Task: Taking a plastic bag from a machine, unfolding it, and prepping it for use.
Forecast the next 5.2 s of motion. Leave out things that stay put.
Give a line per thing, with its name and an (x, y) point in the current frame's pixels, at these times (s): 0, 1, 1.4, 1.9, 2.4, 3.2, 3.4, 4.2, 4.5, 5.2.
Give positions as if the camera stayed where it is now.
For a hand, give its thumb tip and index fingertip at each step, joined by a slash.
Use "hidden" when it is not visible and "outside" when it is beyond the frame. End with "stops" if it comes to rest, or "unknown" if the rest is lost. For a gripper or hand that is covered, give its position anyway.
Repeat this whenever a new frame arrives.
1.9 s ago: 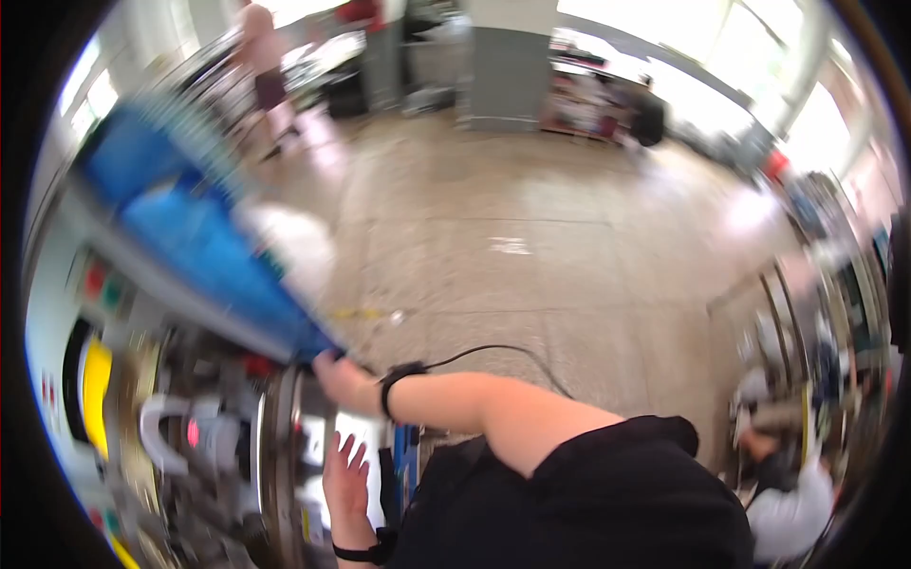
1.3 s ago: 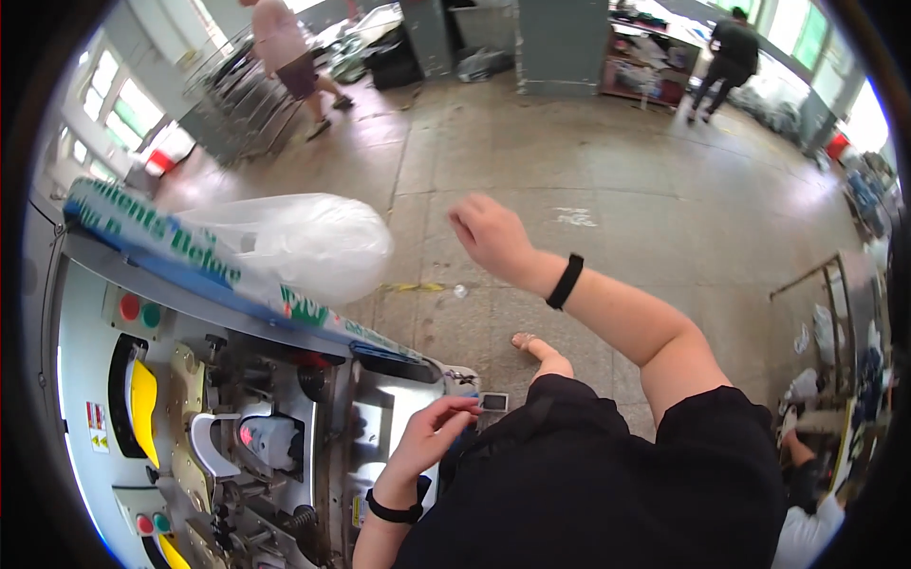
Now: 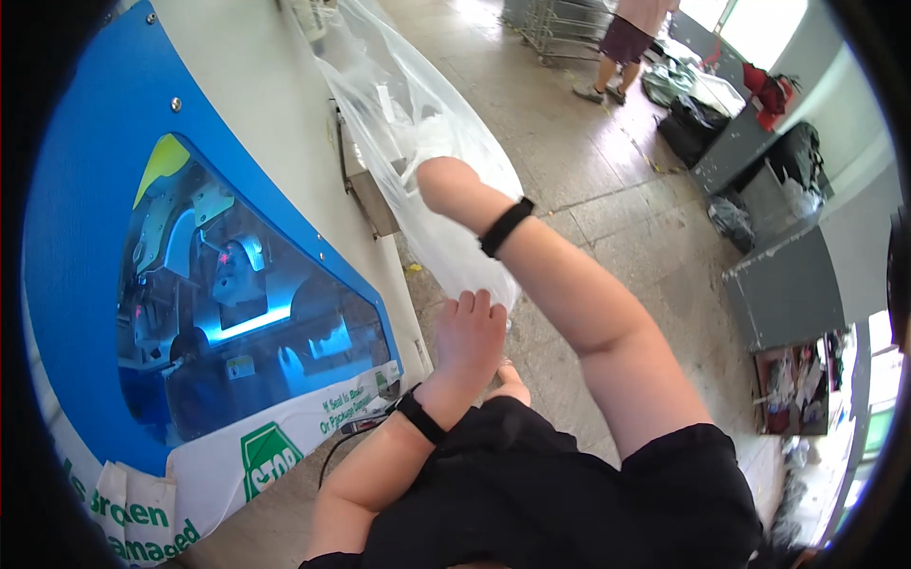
translucent white plastic bag: (431, 145) (441, 166) (439, 105) (479, 53) (481, 131) (436, 558) outside outside outside outside
large clear sack of plastic bags: (434, 185) (480, 165) (457, 159) (460, 149) outside stops
left hand: (492, 327)/(491, 321) (482, 251)/(483, 251) (481, 258)/(480, 258) (475, 243)/(468, 221) (365, 249)/(367, 241) outside outside outside outside outside
right hand: (429, 189)/(429, 191) (466, 164)/(448, 149) (436, 100)/(436, 102) (488, 24)/(476, 29) outside (417, 519)/(408, 508) (390, 562)/(397, 559) (380, 553)/(385, 537) outside outside

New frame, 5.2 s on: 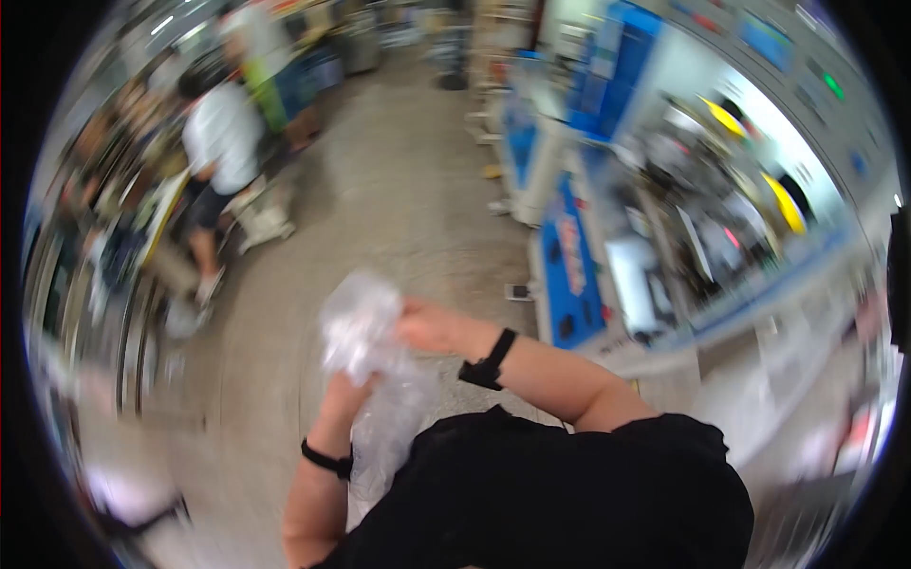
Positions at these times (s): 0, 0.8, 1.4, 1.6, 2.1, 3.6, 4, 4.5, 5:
translucent white plastic bag: (370, 363) (723, 420) (822, 365) (789, 356) (772, 374) hidden hidden hidden hidden
translucent white plastic bag: hidden hidden hidden hidden hidden hidden (733, 386) (759, 382) (783, 381)
large clear sack of plastic bags: (762, 377) (762, 377) (762, 377) (785, 382) (764, 394) (780, 373) (747, 377) (741, 389) (742, 393)
left hand: (381, 362)/(355, 324) (627, 407)/(647, 391) (738, 393)/(756, 395) (739, 400)/(740, 398) (738, 426)/(743, 416) (740, 387)/(750, 384) (700, 392)/(696, 396) stops
right hand: (385, 329)/(368, 322) (724, 433)/(727, 415) (817, 377)/(821, 375) (791, 371)/(797, 365) (767, 392)/(773, 384) (725, 416)/(730, 409) (724, 411)/(723, 402) (761, 397)/(768, 390) (812, 389)/(807, 395)

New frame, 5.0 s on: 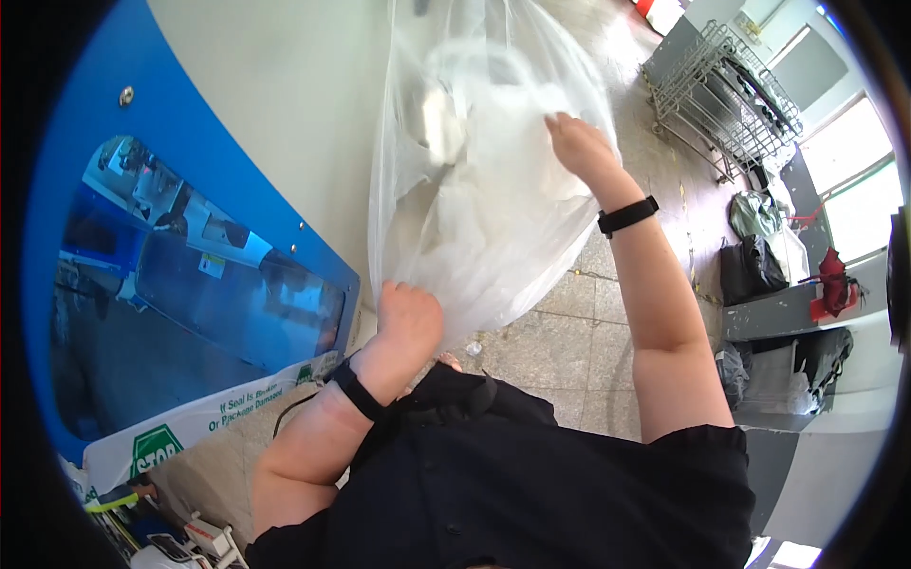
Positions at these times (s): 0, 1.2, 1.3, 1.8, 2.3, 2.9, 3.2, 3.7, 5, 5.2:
translucent white plastic bag: (505, 142) (365, 284) (341, 310) (320, 429) (289, 567) outside outside outside outside outside
large clear sack of plastic bags: (484, 192) (475, 131) stops
left hand: (426, 313)/(426, 307) (320, 267)/(346, 242) (307, 292)/(333, 265) (323, 548)/(290, 499) outside outside outside outside outside outside
right hand: (561, 100)/(564, 105) (452, 273)/(481, 124) (409, 306)/(399, 190) (306, 418)/(300, 420) (287, 539)/(291, 537) outside outside outside (299, 567)/(304, 566) outside

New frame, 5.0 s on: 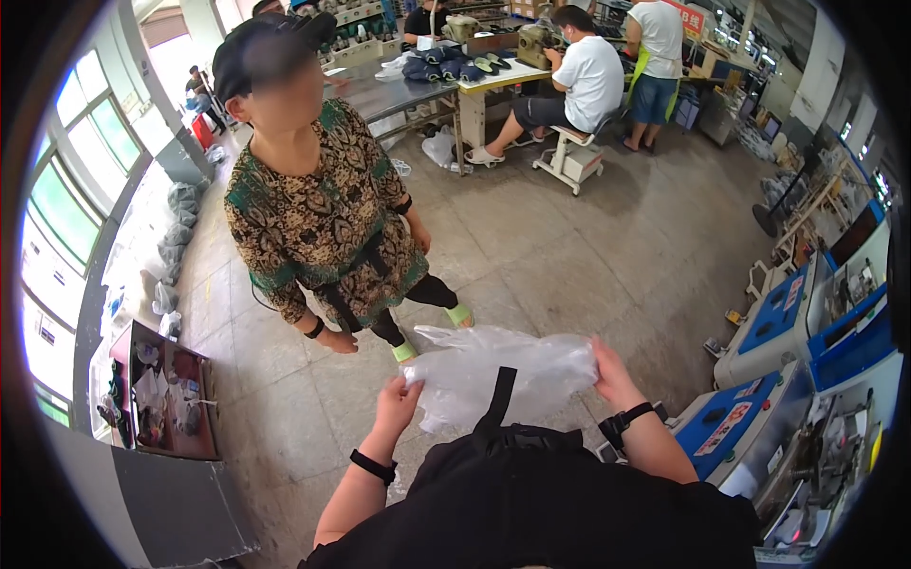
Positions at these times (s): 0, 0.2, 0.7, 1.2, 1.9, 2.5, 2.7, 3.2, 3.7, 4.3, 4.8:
translucent white plastic bag: (498, 370) (471, 379) (425, 381) (433, 365) (393, 392) (368, 382) (368, 387) (405, 383) (534, 391) (630, 516) outside
left hand: (423, 387)/(416, 387) (394, 378)/(388, 373) (335, 352)/(340, 342) (319, 364)/(300, 342) (393, 349)/(386, 349) (341, 335)/(336, 343) (338, 340)/(341, 342) (419, 422)/(395, 349) (535, 371)/(553, 364) (595, 509)/(624, 494) outside
right hand: (587, 343)/(579, 342) (570, 355)/(562, 353) (558, 353)/(568, 331) (542, 345)/(547, 318) (455, 359)/(455, 345) (424, 363)/(419, 359) (421, 367)/(416, 363) (440, 381)/(429, 371) (481, 439)/(506, 394) (632, 539)/(659, 518) outside

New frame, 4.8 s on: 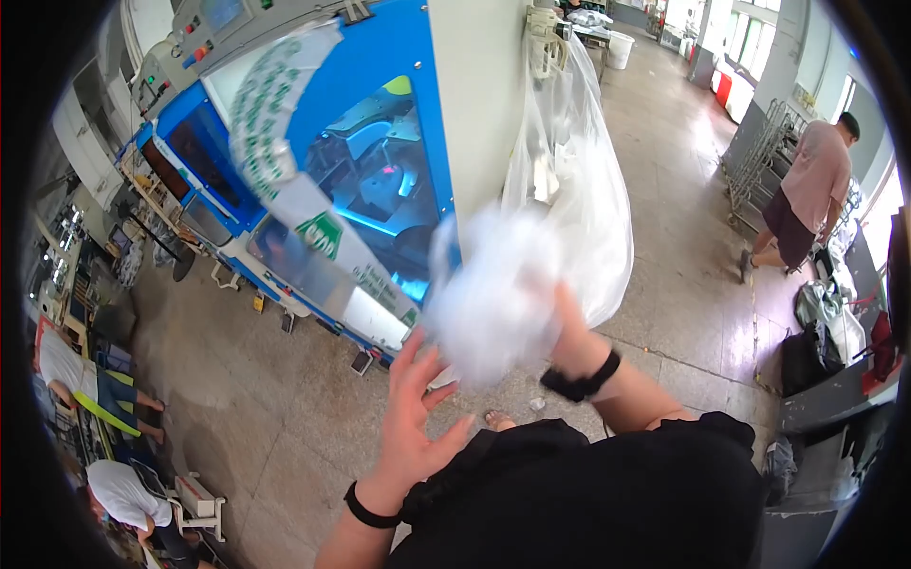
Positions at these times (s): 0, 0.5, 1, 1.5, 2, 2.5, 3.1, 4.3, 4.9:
translucent white plastic bag: (491, 292) (585, 115) (562, 186) hidden hidden hidden hidden hidden hidden
translucent white plastic bag: hidden hidden hidden (569, 272) (554, 246) (574, 154) (377, 362) outside outside
large clear sack of plastic bags: (576, 192) (562, 207) (570, 215) (564, 229) (553, 227) (552, 239) (516, 181) hidden hidden
left hand: (461, 408)/(449, 362) (500, 321)/(513, 305) (522, 337)/(541, 325) (520, 353)/(536, 335) (510, 354)/(518, 344) (523, 337)/(512, 315) (352, 382)/(363, 368) outside outside
right hand: (530, 282)/(511, 262) (594, 126)/(607, 113) (579, 199)/(574, 172) (592, 298)/(589, 297) (529, 258)/(552, 253) (628, 74)/(605, 70) (430, 436)/(360, 393) outside outside

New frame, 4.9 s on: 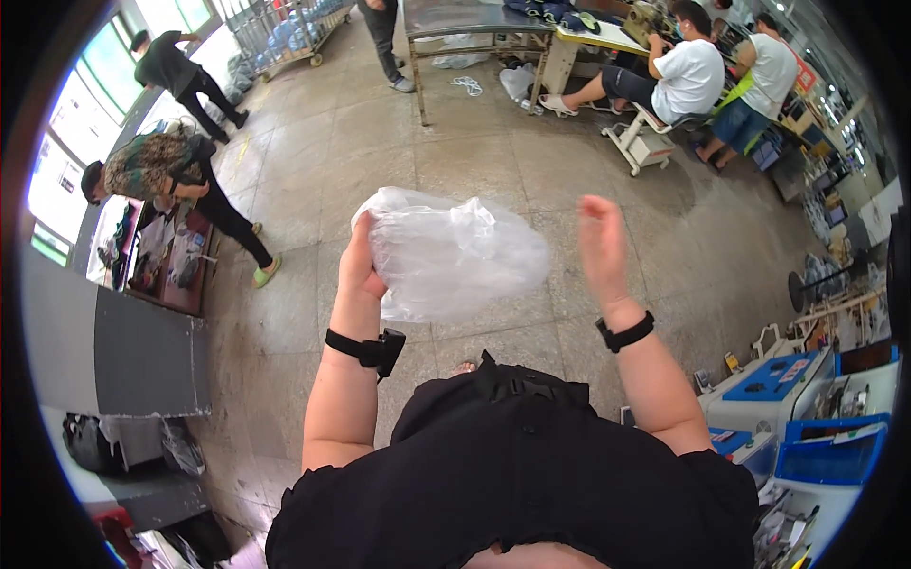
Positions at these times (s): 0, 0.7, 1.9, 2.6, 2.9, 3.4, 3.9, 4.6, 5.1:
translucent white plastic bag: (448, 253) (381, 260) (339, 219) (326, 245) (317, 265) (283, 291) (202, 317) (282, 344) (338, 191)
left hand: (367, 213)/(388, 209) (264, 281)/(284, 268) (277, 310)/(244, 303) (232, 333)/(234, 339) (210, 340)/(212, 340) (361, 301)/(343, 279) (173, 353)/(178, 330) (181, 353)/(188, 350) (312, 229)/(299, 239)
right hand: (577, 228)/(587, 206) (462, 158)/(456, 167) (486, 186)/(491, 190) (466, 210)/(468, 198) (445, 215)/(444, 214) (388, 265)/(379, 245) (379, 293)/(392, 230) (397, 256)/(408, 257) (445, 182)/(445, 111)

